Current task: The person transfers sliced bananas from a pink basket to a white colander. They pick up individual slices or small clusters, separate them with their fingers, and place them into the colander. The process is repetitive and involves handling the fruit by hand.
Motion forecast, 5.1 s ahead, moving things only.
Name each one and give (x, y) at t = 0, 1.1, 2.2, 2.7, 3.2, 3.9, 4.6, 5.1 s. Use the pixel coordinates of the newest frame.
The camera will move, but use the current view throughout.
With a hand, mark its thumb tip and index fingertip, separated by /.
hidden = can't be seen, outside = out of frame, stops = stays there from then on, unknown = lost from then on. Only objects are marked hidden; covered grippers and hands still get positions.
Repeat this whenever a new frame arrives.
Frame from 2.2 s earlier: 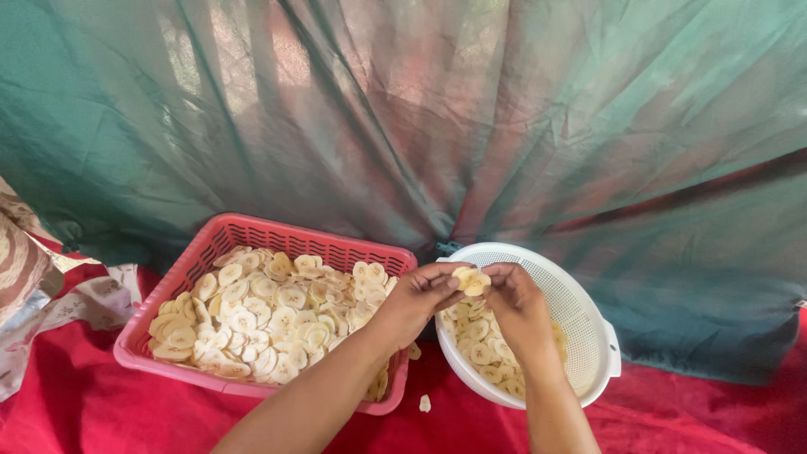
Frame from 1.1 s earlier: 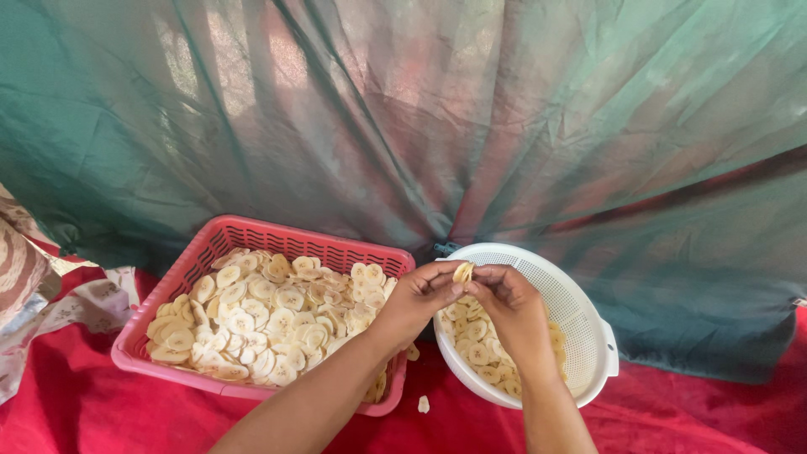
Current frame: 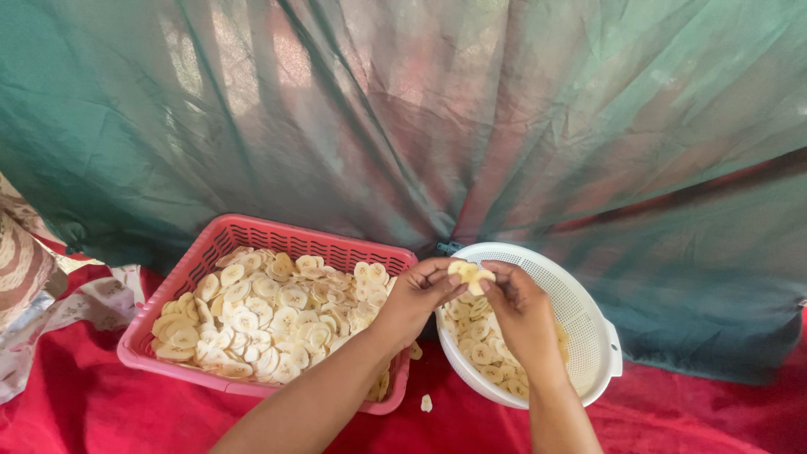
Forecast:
left hand: (456, 278)/(466, 266) (444, 272)/(446, 265) (450, 281)/(454, 270) (454, 286)/(455, 269) (463, 291)/(465, 261) (235, 306)/(270, 273) (238, 268)/(267, 249) (361, 239)/(364, 229)
right hand: (481, 282)/(480, 265) (505, 283)/(503, 272) (487, 291)/(490, 267) (513, 273)/(508, 254) (492, 290)/(487, 273) (540, 271)/(543, 260) (536, 275)/(537, 263) (489, 291)/(486, 274)

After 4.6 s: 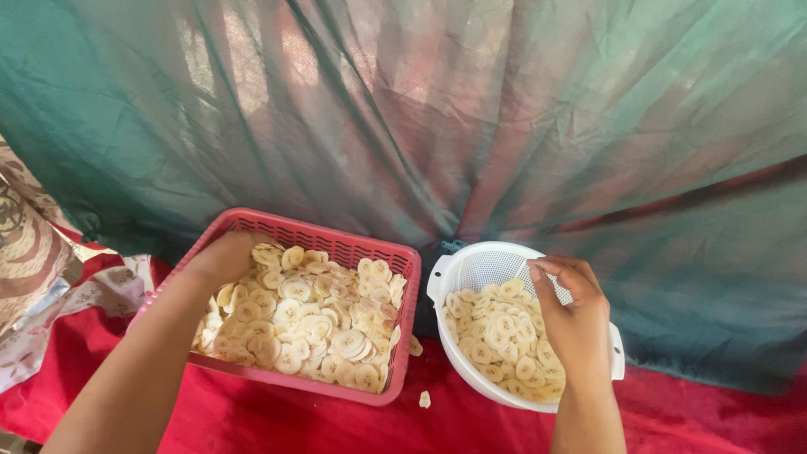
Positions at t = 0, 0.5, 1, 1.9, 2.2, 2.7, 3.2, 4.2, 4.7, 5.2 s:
banana slice cluster: hidden (356, 233) (456, 264) (454, 274) (449, 268) (453, 272) (456, 275) (459, 276) (453, 279) (446, 275)
left hand: (244, 258)/(273, 241) (363, 233)/(366, 223) (445, 267)/(458, 250) (450, 280)/(461, 258) (444, 279)/(457, 255) (455, 276)/(464, 257) (441, 258)/(465, 265) (447, 275)/(469, 260) (455, 273)/(469, 264) (455, 273)/(459, 263)
right hand: (532, 272)/(534, 260) (485, 286)/(482, 269) (461, 291)/(465, 272) (469, 283)/(470, 265) (519, 266)/(524, 254) (483, 284)/(475, 266) (451, 299)/(449, 281) (511, 269)/(517, 262) (472, 287)/(478, 279) (480, 288)/(482, 277)

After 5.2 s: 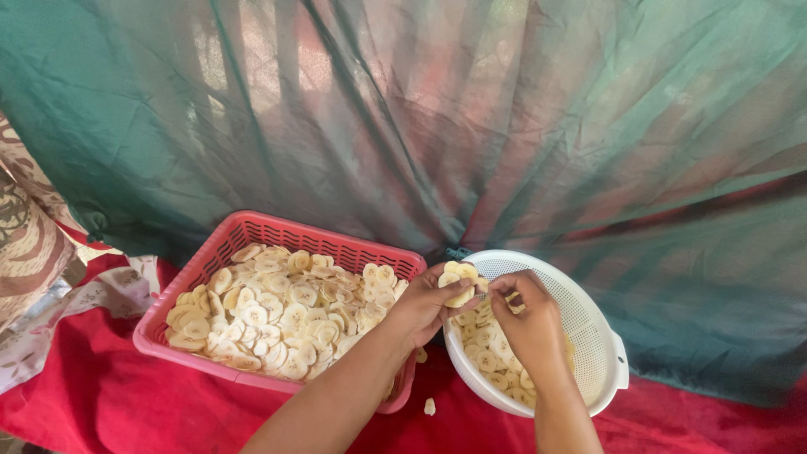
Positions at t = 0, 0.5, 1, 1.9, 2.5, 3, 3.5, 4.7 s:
banana slice cluster: (458, 282) (459, 281) (467, 286) (468, 292) (472, 294) (469, 297) (470, 302) (453, 295)
left hand: (467, 281)/(470, 271) (472, 284)/(472, 271) (466, 278)/(478, 272) (460, 272)/(483, 277) (464, 277)/(488, 271) (466, 284)/(484, 272) (476, 288)/(490, 281) (450, 276)/(461, 266)
right hand: (493, 296)/(495, 285) (487, 296)/(483, 274) (512, 280)/(512, 266) (504, 283)/(505, 276) (483, 296)/(483, 280) (486, 303)/(483, 282) (491, 297)/(486, 280) (524, 274)/(524, 267)

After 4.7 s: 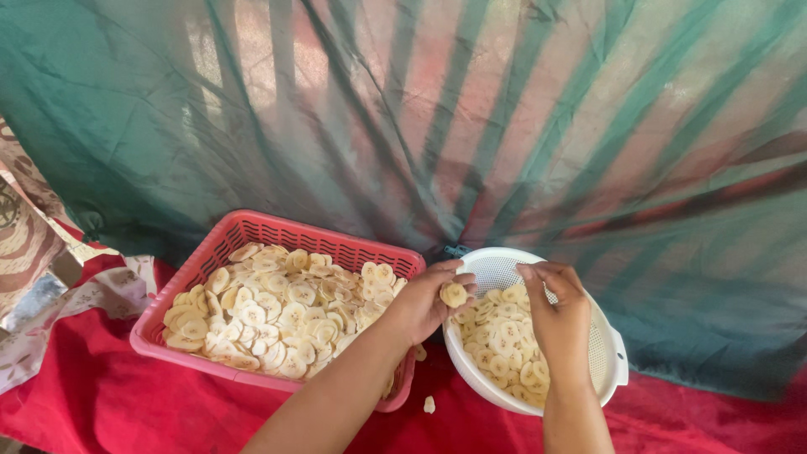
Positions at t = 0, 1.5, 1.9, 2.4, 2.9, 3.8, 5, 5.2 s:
banana slice cluster: (453, 294) (471, 285) (469, 287) (470, 292) (471, 288) (462, 293) (462, 294) (467, 298)
left hand: (449, 275)/(461, 264) (475, 290)/(474, 248) (476, 290)/(483, 257) (475, 298)/(487, 264) (473, 294)/(483, 261) (475, 290)/(477, 259) (462, 296)/(466, 257) (467, 294)/(473, 259)
right hand: (524, 273)/(524, 265) (496, 286)/(492, 272) (492, 291)/(487, 277) (487, 299)/(485, 280) (494, 296)/(492, 283) (492, 294)/(487, 278) (471, 311)/(463, 283) (479, 301)/(472, 279)

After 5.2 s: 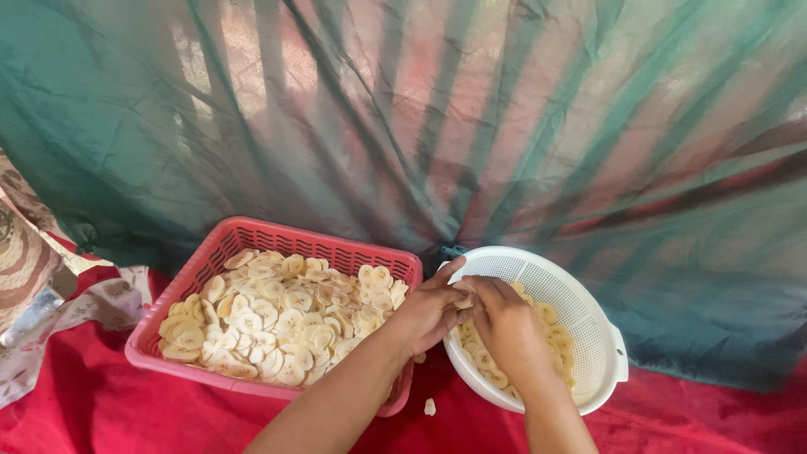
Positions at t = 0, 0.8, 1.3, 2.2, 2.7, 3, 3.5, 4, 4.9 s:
banana slice cluster: (462, 299) (466, 286) (465, 284) (458, 280) (496, 280) hidden hidden hidden hidden
left hand: (462, 296)/(468, 260) (458, 284)/(472, 253) (467, 292)/(469, 252) (454, 280)/(463, 241) (441, 259)/(445, 232) (290, 246)/(297, 233) (215, 293)/(241, 276) (224, 290)/(247, 271) (259, 242)/(268, 227)
right hand: (473, 302)/(466, 281) (475, 296)/(473, 287) (474, 301)/(473, 289) (517, 278)/(527, 275) (507, 283)/(514, 276) (532, 281)/(532, 270) (529, 282)/(528, 271) (526, 280)/(526, 272) (513, 284)/(513, 273)

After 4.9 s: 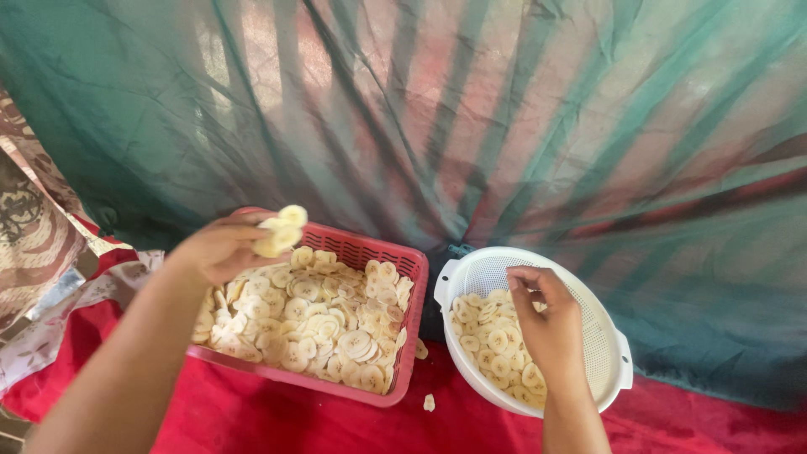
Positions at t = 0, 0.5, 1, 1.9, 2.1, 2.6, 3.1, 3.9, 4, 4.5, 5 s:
banana slice cluster: (281, 231) (464, 294) (449, 280) (451, 283) (453, 286) (456, 283) (464, 294) (461, 288) (460, 289) (463, 311) (461, 291)
left hand: (265, 231)/(275, 216) (466, 289)/(470, 282) (450, 277)/(459, 264) (446, 284)/(462, 262) (447, 285)/(462, 261) (447, 283)/(462, 259) (460, 285)/(465, 279) (458, 279)/(460, 276) (461, 281)/(463, 278) (460, 317)/(473, 260) (455, 285)/(454, 250)
right hand: (511, 282)/(511, 272) (483, 281)/(482, 268) (468, 301)/(462, 282) (464, 307)/(458, 285) (463, 299)/(464, 289) (507, 276)/(508, 276) (483, 295)/(481, 283) (505, 284)/(506, 263) (493, 282)/(495, 264) (491, 291)/(492, 274) (500, 287)/(504, 271)

